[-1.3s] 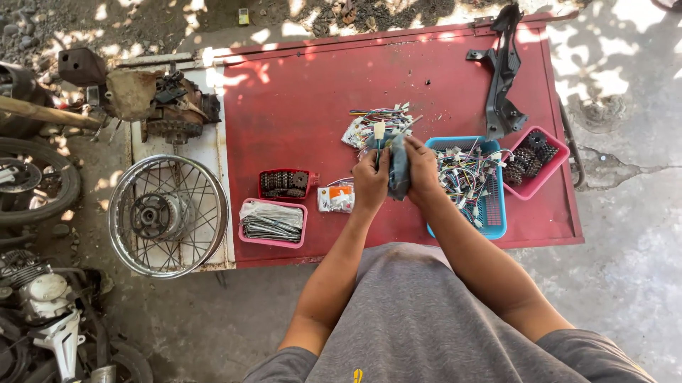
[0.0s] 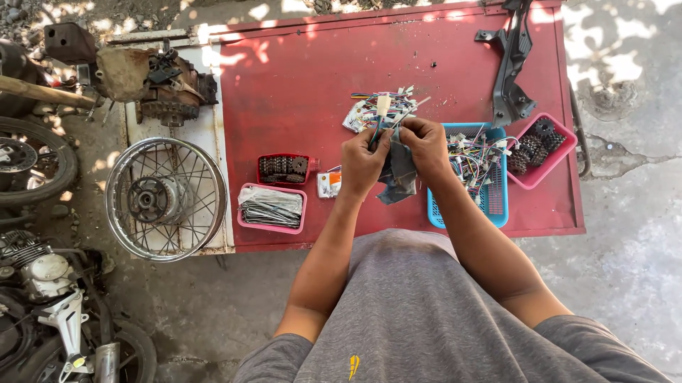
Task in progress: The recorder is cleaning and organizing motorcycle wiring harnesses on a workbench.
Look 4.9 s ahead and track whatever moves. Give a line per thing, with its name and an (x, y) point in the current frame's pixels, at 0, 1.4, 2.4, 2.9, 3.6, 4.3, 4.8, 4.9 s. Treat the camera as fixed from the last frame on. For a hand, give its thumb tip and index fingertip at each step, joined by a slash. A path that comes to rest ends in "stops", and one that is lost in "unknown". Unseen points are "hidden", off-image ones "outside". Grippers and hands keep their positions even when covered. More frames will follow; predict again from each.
blue-gray cleaning rag: (397, 168) (381, 144) (424, 133) (400, 142) (415, 123) (393, 153) (398, 154) (402, 152)
wiring harness with cream connector: (382, 114) (366, 119) (363, 122) (389, 118) (381, 112) (371, 110) (371, 113) (377, 115)
left hand: (390, 134)/(390, 141) (378, 133)/(380, 145) (374, 139)/(373, 156) (395, 135)/(392, 146) (390, 127)/(384, 134) (385, 126)/(388, 136) (388, 131)/(386, 131) (390, 132)/(388, 135)
right hand: (399, 131)/(395, 129) (387, 145)/(387, 132) (421, 122)/(411, 130) (393, 126)/(397, 131) (406, 118)/(404, 123) (386, 136)/(385, 140) (392, 140)/(392, 144) (399, 137)/(397, 147)

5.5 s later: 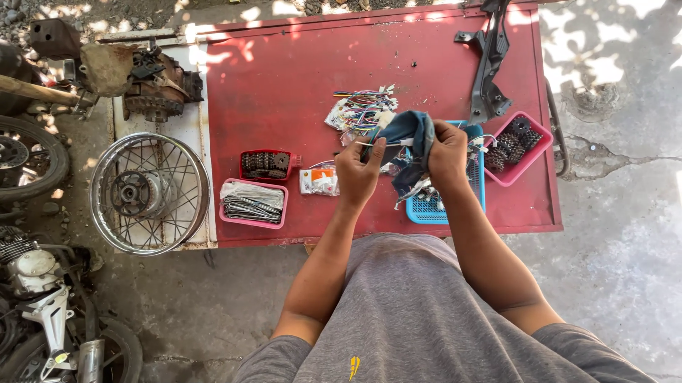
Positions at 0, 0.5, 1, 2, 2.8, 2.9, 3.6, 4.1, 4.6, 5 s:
blue-gray cleaning rag: (411, 149) (442, 146) (436, 155) (388, 141) (402, 168) (411, 168) (454, 168) (443, 144) (495, 188) (507, 184)
wiring harness with cream connector: (379, 129) (383, 135) (397, 146) (354, 127) (397, 127) (409, 133) (425, 115) (427, 102) (408, 114) (436, 125)
left hand: (383, 139)/(381, 148) (386, 150)/(390, 162) (403, 162)/(402, 166) (361, 143)/(360, 144) (398, 143)/(399, 148) (410, 147)/(410, 145) (428, 127)/(431, 139) (425, 110)/(438, 120) (422, 127)/(429, 129) (440, 135)/(431, 138)
right hand: (423, 122)/(417, 131) (438, 142)/(434, 153) (420, 141)/(420, 164) (407, 129)/(401, 133) (399, 145)/(397, 137) (415, 143)/(410, 148) (446, 178)/(451, 143) (450, 146)/(466, 130) (526, 185)/(528, 172) (558, 191)/(531, 183)

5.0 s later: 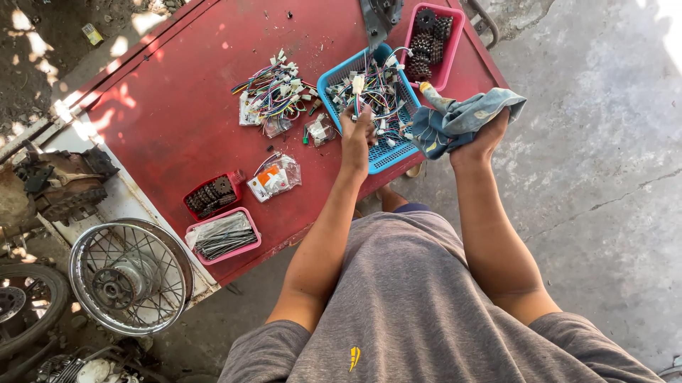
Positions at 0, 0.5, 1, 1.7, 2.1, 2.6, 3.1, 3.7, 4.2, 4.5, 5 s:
blue-gray cleaning rag: (458, 120) (400, 89) (337, 129) (296, 175) (279, 187) (283, 198) (297, 196) (296, 189) (317, 159) (288, 156) (282, 174)
wiring harness with cream connector: (357, 94) (346, 91) (313, 140) (270, 152) (252, 172) (253, 173) (266, 165) (254, 164) (247, 151) (270, 145) (261, 132)
left hand: (366, 106)/(361, 106) (346, 111)/(359, 114) (318, 144)/(327, 144) (256, 175)/(260, 176) (254, 174)/(257, 171) (256, 178)/(253, 176) (264, 165)/(264, 167) (240, 161)/(236, 155) (257, 154)/(258, 150) (284, 153)/(284, 153) (221, 165)/(247, 175)
right hand: (512, 104)/(481, 108) (424, 76)/(409, 76) (324, 126)/(328, 125) (278, 155)/(276, 154) (267, 191)/(268, 187) (269, 183)/(264, 180) (279, 179)/(283, 179) (284, 179)/(289, 176) (307, 143)/(306, 140) (275, 153)/(272, 150) (264, 147)/(261, 146)

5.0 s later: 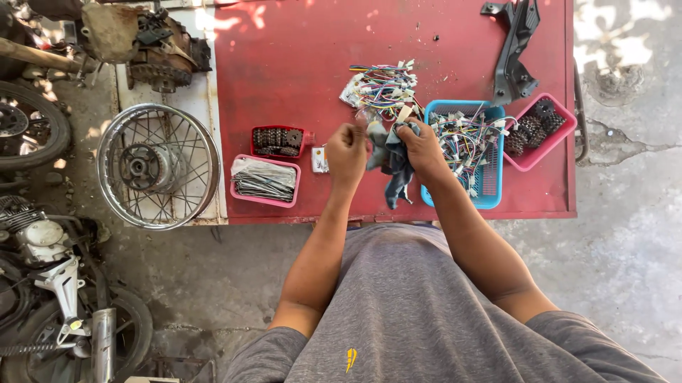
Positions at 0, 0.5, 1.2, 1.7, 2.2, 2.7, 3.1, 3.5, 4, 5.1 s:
blue-gray cleaning rag: (392, 160) (390, 158) (392, 154) (390, 125) (395, 133) (394, 126) (390, 136) (407, 133) (404, 137) (433, 150)
wiring harness with cream connector: (403, 116) (379, 121) (343, 106) (377, 130) (378, 125) (385, 124) (376, 123) (393, 128) (387, 129) (428, 127)
left hand: (364, 120)/(369, 141) (371, 114)/(382, 121) (330, 94)/(335, 91) (384, 138)/(391, 133) (380, 136)/(384, 136) (380, 132)/(386, 137) (378, 133)/(385, 139) (388, 133)/(395, 141) (385, 128)/(389, 143) (425, 138)/(424, 154)
right hand: (397, 129)/(392, 127) (380, 138)/(379, 147) (386, 139)/(385, 131) (385, 121)/(389, 113) (371, 136)/(380, 122) (414, 111)/(385, 94) (393, 118)/(392, 131) (398, 124)/(403, 128) (383, 134)/(398, 124) (426, 132)/(435, 136)

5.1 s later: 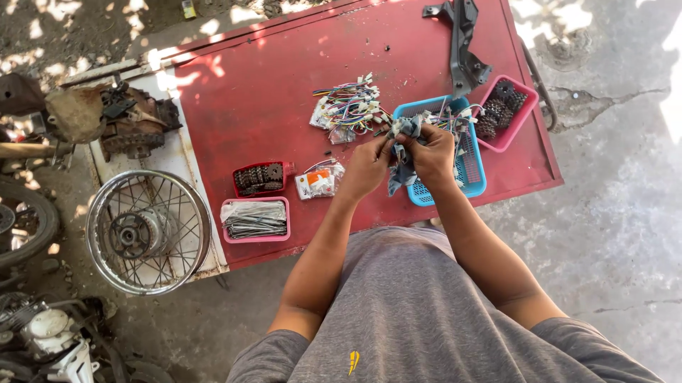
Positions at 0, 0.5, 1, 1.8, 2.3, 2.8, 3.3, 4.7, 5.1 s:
blue-gray cleaning rag: (404, 152) (455, 153) (471, 133) (473, 164) (493, 156) (479, 154) (466, 160) (432, 193) (403, 229)
wiring harness with cream connector: (392, 132) (400, 127) (419, 128) (444, 132) (441, 133) hidden hidden hidden hidden
left hand: (392, 143)/(396, 158) (414, 134)/(412, 134) (428, 131)/(434, 134) (459, 136)/(453, 131) (437, 138)/(444, 138) (410, 164)/(415, 162) (431, 186)/(433, 174) (418, 192)/(423, 190) (381, 209)/(384, 209)
right hand: (392, 137)/(402, 138) (468, 146)/(467, 135) (461, 136)/(487, 117) (464, 150)/(465, 151) (488, 141)/(499, 129) (477, 139)/(476, 144) (467, 136)/(464, 144) (440, 190)/(433, 176) (394, 212)/(399, 218)

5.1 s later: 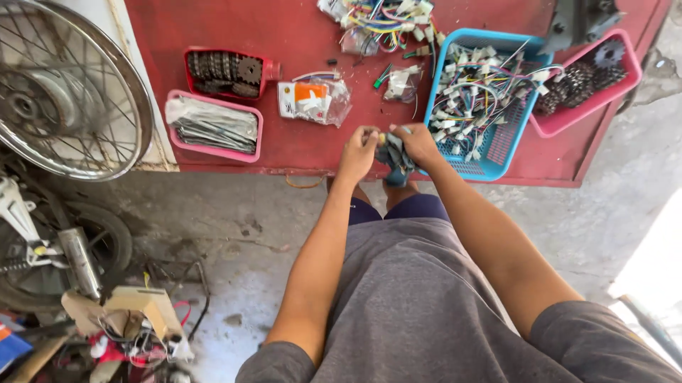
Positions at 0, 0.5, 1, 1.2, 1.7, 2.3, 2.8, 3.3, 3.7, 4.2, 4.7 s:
blue-gray cleaning rag: (394, 157) (381, 121) (377, 129) (380, 121) (397, 87) (551, 99) (456, 136) (485, 103) (502, 110) (568, 85) (496, 112)
short green-tipped wire: (382, 79) (382, 79) (369, 98) (363, 82) (366, 96) (389, 148) (405, 168) (451, 174) (460, 173) (494, 207) (467, 187)
left hand: (376, 135)/(379, 133) (368, 97)/(367, 88) (373, 107)/(373, 95) (362, 91)/(365, 85) (390, 107)/(379, 92) (416, 146)/(410, 146) (434, 171)/(406, 150) (455, 164)/(415, 174) (466, 164)/(451, 170) (495, 193)/(463, 218) (473, 180)/(444, 179)
right hand: (391, 133)/(394, 141) (382, 105)/(380, 90) (376, 113)/(372, 100) (385, 96)/(380, 88) (393, 91)/(398, 98) (607, 99)/(608, 89) (431, 138)/(444, 151) (487, 106)/(487, 108) (516, 116)/(516, 106) (639, 66)/(637, 38) (476, 119)/(486, 125)

